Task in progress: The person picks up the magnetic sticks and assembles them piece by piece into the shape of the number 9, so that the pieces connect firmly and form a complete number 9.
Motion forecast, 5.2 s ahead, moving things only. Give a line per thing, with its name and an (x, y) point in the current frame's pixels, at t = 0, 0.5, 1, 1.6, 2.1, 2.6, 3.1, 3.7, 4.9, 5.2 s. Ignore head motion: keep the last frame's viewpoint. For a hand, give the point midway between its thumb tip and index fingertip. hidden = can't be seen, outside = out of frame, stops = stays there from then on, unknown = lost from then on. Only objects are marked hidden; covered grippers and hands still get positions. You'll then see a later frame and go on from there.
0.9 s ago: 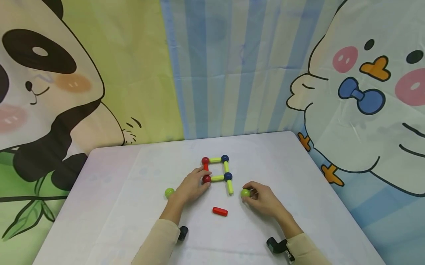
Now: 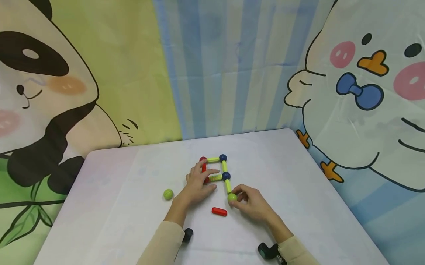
red magnetic stick: (219, 211) (219, 211) (219, 211) (219, 211) (219, 211) (219, 211) (219, 211) (219, 212) (219, 200) (219, 201)
left hand: (216, 180) (226, 185) (227, 186) (226, 183) (219, 180) (212, 190) (214, 205) (218, 215) (218, 201) (218, 202)
right hand: (229, 200) (228, 199) (228, 199) (228, 191) (227, 189) (226, 190) (227, 190) (227, 189) (227, 188) (226, 185)

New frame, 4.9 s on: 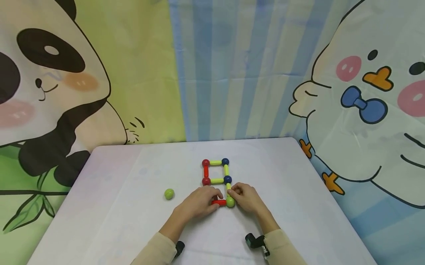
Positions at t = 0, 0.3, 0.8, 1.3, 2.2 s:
left hand: (219, 204) (218, 204) (207, 193) (186, 191) (177, 196)
right hand: (228, 192) (227, 188) (219, 200) (220, 206) (216, 205)

